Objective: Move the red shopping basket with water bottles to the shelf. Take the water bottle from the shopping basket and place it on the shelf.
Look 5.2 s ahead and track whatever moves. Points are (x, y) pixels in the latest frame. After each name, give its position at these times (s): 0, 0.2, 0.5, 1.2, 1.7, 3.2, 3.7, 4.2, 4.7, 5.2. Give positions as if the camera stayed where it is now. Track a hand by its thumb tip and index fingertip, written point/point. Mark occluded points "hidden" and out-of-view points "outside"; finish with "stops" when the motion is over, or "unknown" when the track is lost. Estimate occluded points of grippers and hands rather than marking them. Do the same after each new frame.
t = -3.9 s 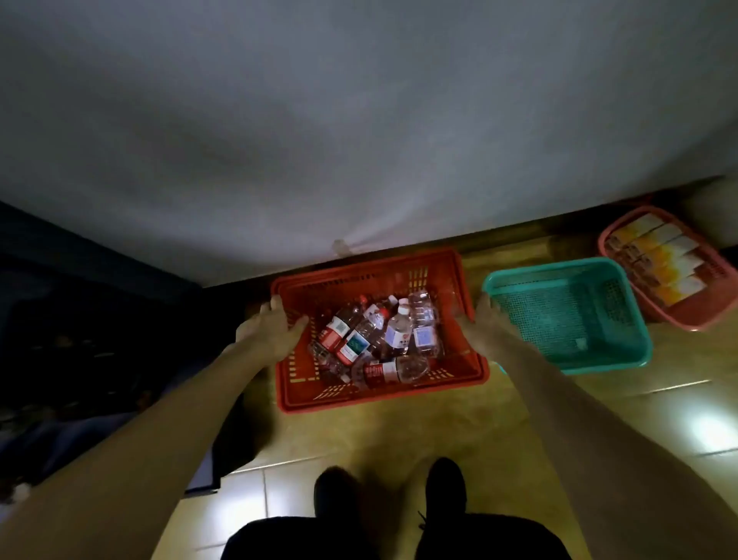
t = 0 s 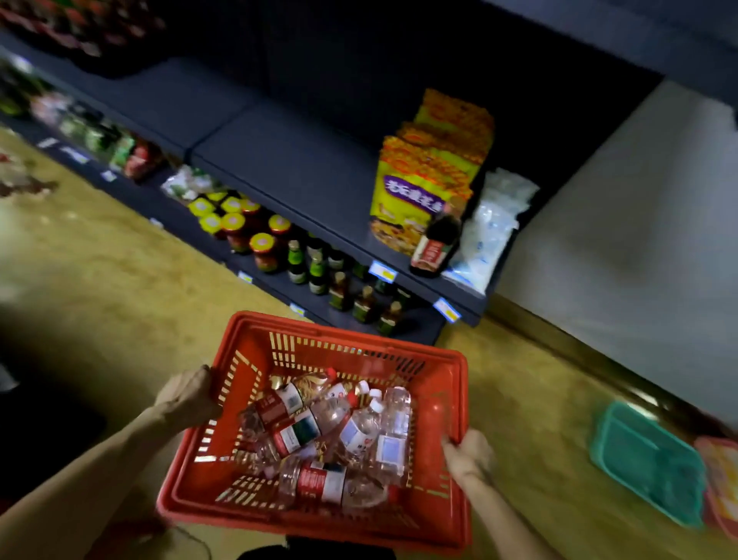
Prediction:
red shopping basket: hidden (256, 402) (145, 358) (7, 239) outside outside outside outside outside outside

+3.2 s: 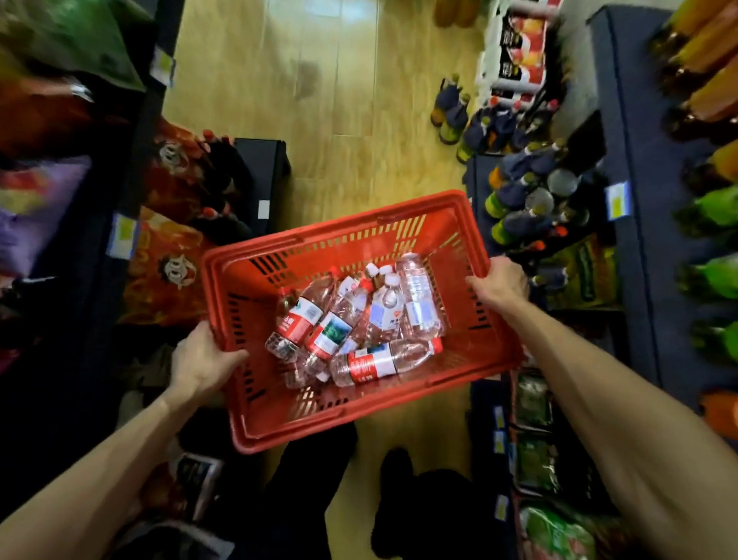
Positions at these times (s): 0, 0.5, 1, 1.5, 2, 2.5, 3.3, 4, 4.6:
red shopping basket: (361, 320) (347, 237) (346, 250) stops
red-capped water bottle: (301, 319) (301, 319) (301, 319) (301, 319) (301, 319) (321, 261) (325, 201) (425, 38) hidden
red-capped water bottle: (333, 330) (333, 330) (333, 330) (333, 330) (333, 330) (339, 272) (375, 209) (569, 58) hidden
left hand: (257, 349)/(233, 339) (283, 285)/(262, 282) (295, 283)/(283, 279) (296, 272)/(277, 277) (318, 259)/(303, 246) (329, 263)/(314, 263) (336, 215)/(319, 204) (465, 50)/(421, 18) unknown
right hand: (462, 272)/(477, 276) (417, 194)/(424, 193) (410, 217)/(414, 218) (397, 206)/(414, 194) (342, 257)/(356, 262) (329, 262)/(354, 266) (364, 208)/(384, 208) (544, 54)/(582, 56) unknown

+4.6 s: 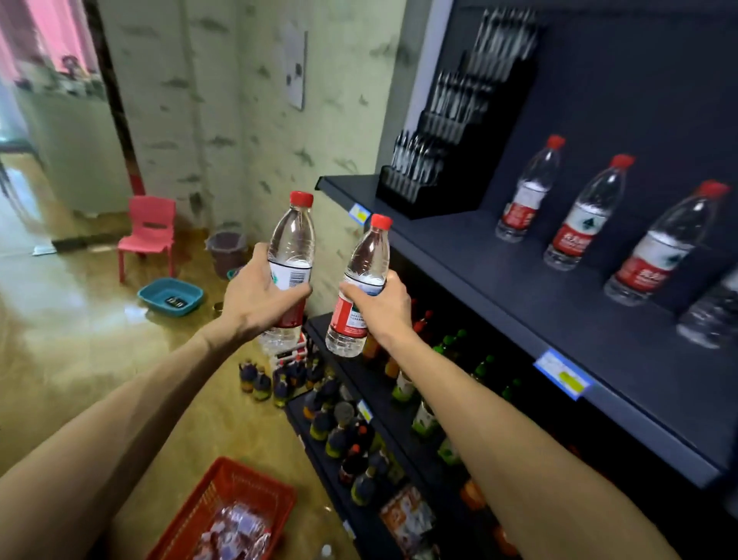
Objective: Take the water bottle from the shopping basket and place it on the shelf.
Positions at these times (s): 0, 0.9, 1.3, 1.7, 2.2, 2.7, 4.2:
red-capped water bottle: (288, 275) (458, 192) (449, 188) (425, 167) (435, 172) (475, 195) (588, 229)
red-capped water bottle: (360, 288) (553, 232) (545, 217) (517, 199) stops
left hand: (313, 282)/(285, 262) (483, 206)/(451, 176) (471, 201)/(443, 174) (444, 180)/(419, 155) (453, 189)/(435, 163) (491, 217)/(478, 188) (482, 190)/(469, 182)
right hand: (345, 285)/(368, 275) (526, 230)/(553, 226) (518, 221)/(547, 212) (497, 204)/(523, 195) (522, 194)/(546, 194) (492, 166)/(495, 175) (584, 198)/(601, 203)

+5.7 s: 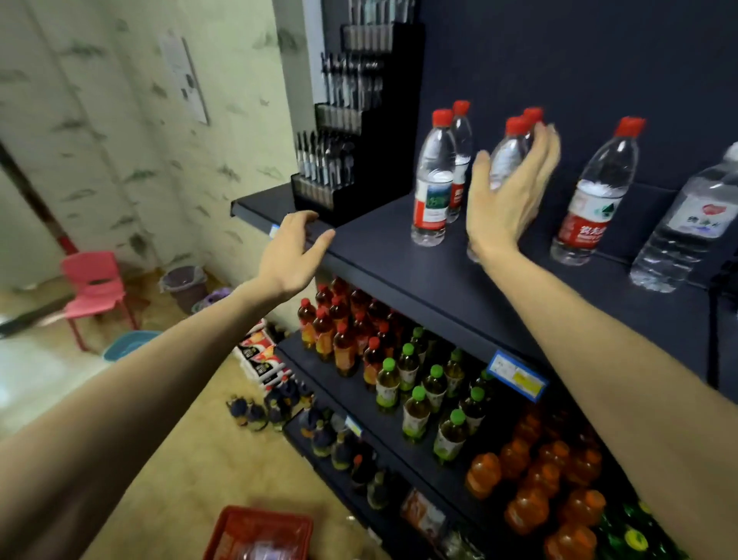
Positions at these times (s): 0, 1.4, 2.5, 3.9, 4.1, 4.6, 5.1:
white-capped water bottle: hidden outside outside outside (210, 529) (224, 458) (233, 352)
white-capped water bottle: hidden (264, 559) (264, 559) (251, 541) (251, 516) (266, 442) (284, 354)
left hand: (328, 231)/(315, 218) (210, 515)/(198, 516) outside (219, 551)/(197, 548) (224, 520)/(205, 508) (233, 449)/(220, 433) (250, 341)/(235, 321)
right hand: (487, 153)/(537, 132) (242, 509)/(263, 494) outside (253, 544)/(272, 523) (248, 513)/(270, 488) (254, 432)/(279, 422) (275, 336)/(301, 319)

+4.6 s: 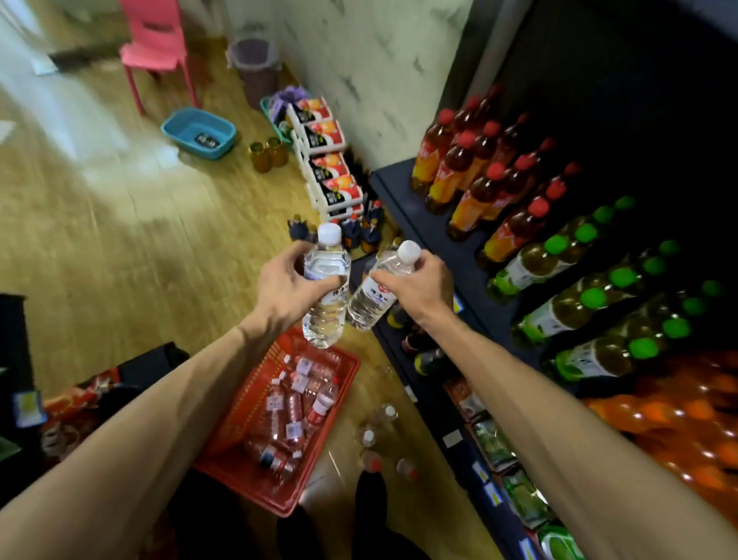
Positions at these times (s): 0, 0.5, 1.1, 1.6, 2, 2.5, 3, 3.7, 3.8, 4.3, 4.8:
white-capped water bottle: (326, 286) (430, 120) outside hidden hidden hidden hidden hidden hidden hidden hidden
white-capped water bottle: (382, 286) (510, 162) outside hidden hidden hidden hidden hidden hidden hidden hidden
left hand: (341, 280)/(322, 253) (473, 106)/(438, 58) outside unknown
right hand: (370, 269)/(396, 266) (525, 113)/(550, 104) outside unknown

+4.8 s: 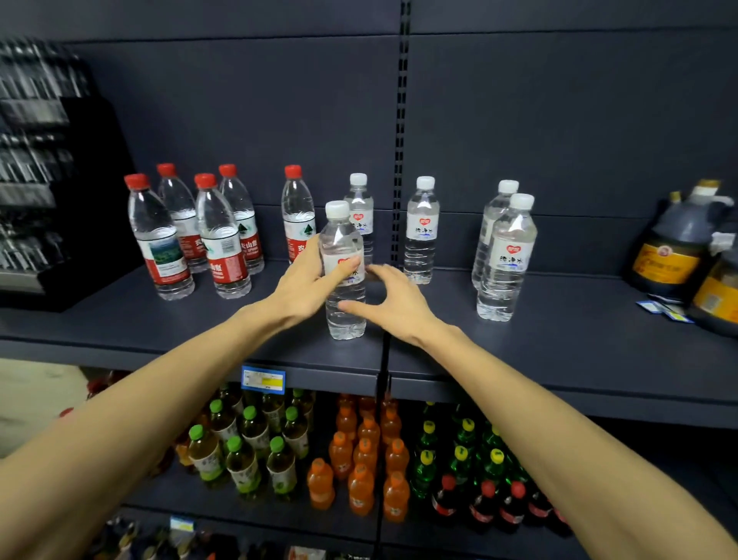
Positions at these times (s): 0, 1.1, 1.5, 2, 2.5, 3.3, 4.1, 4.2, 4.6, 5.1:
white-capped water bottle: (343, 271) (426, 253) (424, 253) (421, 252) (421, 252) hidden hidden hidden hidden hidden
left hand: (358, 257)/(345, 237) (308, 278)/(294, 262) (297, 284)/(284, 269) (265, 291)/(251, 275) (150, 325)/(146, 308) outside outside outside outside outside
right hand: (338, 305)/(364, 267) (417, 284)/(426, 265) (414, 286)/(422, 265) (407, 240)/(457, 209) (204, 318)/(207, 292) outside outside outside outside outside

